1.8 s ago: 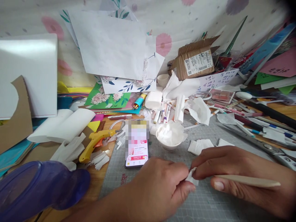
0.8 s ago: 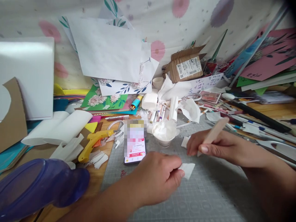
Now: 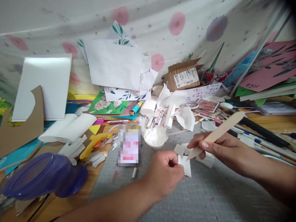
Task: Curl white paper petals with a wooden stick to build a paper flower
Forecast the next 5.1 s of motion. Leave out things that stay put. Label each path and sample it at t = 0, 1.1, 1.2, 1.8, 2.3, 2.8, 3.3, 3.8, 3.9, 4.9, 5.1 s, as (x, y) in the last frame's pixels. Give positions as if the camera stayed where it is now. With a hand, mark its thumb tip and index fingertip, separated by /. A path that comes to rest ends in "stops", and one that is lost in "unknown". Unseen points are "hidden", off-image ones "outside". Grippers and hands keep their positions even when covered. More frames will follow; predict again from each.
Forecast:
flat wooden craft stick: (216, 135) (200, 125) (206, 135) (199, 130) (207, 134) (211, 130) (209, 119) (200, 124) (199, 125) (201, 127) (202, 127)
small white paper petal: (185, 165) (174, 165) (173, 164) (169, 160) stops
left hand: (181, 172)/(174, 173) (181, 156)/(181, 165) (180, 156)/(181, 166) (175, 153)/(176, 161) (177, 154)/(175, 163) (178, 153)/(176, 160) (176, 153)/(176, 158) (176, 154)/(177, 164) (175, 154)/(177, 163) (175, 150)/(176, 161) (175, 151)/(176, 160)
right hand: (198, 143)/(189, 150) (182, 133)/(174, 135) (188, 143)/(180, 142) (184, 140)/(180, 146) (186, 145)/(179, 151) (182, 140)/(181, 146) (180, 135)/(181, 140) (182, 137)/(182, 141) (184, 137)/(184, 142) (183, 139)/(182, 145) (182, 139)/(182, 145)

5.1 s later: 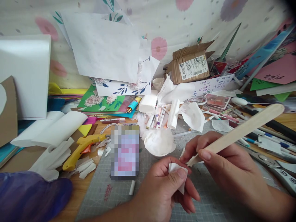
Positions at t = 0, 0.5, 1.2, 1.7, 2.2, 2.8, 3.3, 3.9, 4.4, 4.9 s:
flat wooden craft stick: (236, 134) (236, 135) (237, 136) (233, 136) (229, 138) (214, 147) (230, 129) (232, 132) (245, 138) (262, 144)
small white paper petal: (178, 176) (178, 177) (177, 177) (179, 178) (181, 176) (188, 186) (194, 175) (194, 180) (178, 178) (179, 180)
left hand: (189, 166)/(187, 174) (189, 166)/(186, 175) (184, 161)/(183, 172) (188, 167)/(184, 175) (194, 173)/(185, 168) (210, 204)/(186, 166) (118, 143)/(124, 137) (162, 175)/(158, 156) (185, 170)/(178, 177) (184, 174)/(180, 178)
right hand: (201, 151)/(200, 159) (200, 150)/(199, 159) (199, 152)/(196, 160) (199, 152)/(195, 159) (195, 157)/(195, 165) (189, 168)/(187, 172) (196, 146)/(200, 155) (198, 150)/(200, 159) (211, 157)/(211, 165) (207, 163)/(210, 170)

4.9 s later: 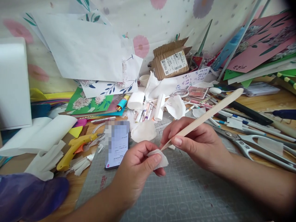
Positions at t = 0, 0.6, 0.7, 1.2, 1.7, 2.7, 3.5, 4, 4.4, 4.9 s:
flat wooden craft stick: (202, 119) (195, 120) (194, 120) (196, 108) (183, 111) (189, 128) (186, 122) (184, 122) (185, 122) (182, 124)
small white paper petal: (158, 159) (160, 161) (160, 162) (164, 160) (170, 176) (165, 170) (169, 170) (168, 169) (167, 169) (165, 167)
left hand: (161, 153)/(160, 158) (165, 159)/(152, 154) (162, 158)/(153, 155) (159, 165)/(165, 171) (170, 173)/(175, 172) (172, 160)/(163, 167) (101, 149)/(105, 143) (100, 157)/(103, 157) (108, 145)/(111, 145) (109, 138)/(109, 140)
right hand: (170, 139)/(172, 144) (166, 142)/(168, 146) (166, 143)/(168, 147) (169, 129)/(171, 135) (168, 128)/(170, 130) (170, 161)/(171, 163) (175, 150)/(177, 153) (171, 148)/(173, 153) stops

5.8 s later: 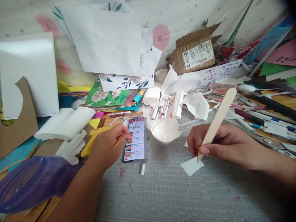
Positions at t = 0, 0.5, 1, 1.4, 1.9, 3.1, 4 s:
left hand: (122, 135)/(126, 137) (126, 136)/(128, 139) (125, 133)/(127, 137) (123, 133)/(127, 136) (127, 139)/(130, 143) (119, 135)/(124, 136) (125, 135)/(129, 139)

